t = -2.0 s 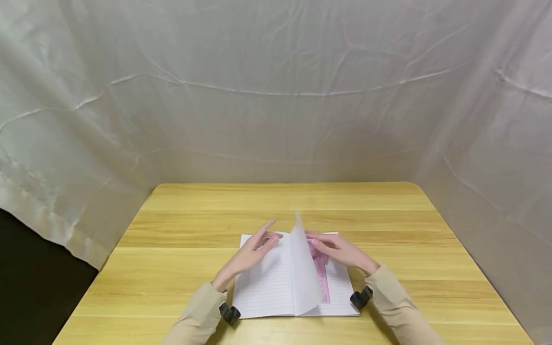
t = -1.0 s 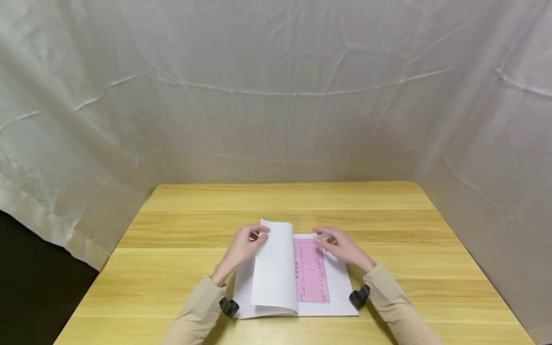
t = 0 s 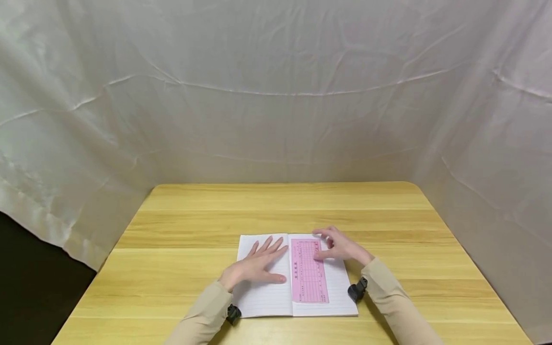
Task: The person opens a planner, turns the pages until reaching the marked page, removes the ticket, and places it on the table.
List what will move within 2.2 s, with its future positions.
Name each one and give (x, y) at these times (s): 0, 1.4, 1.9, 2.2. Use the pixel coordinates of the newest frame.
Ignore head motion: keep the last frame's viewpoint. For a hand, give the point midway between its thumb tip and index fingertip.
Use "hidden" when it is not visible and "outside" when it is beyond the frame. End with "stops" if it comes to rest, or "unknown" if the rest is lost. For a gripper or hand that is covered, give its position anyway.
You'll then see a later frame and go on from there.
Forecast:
right hand: (315, 245) (315, 256) stops

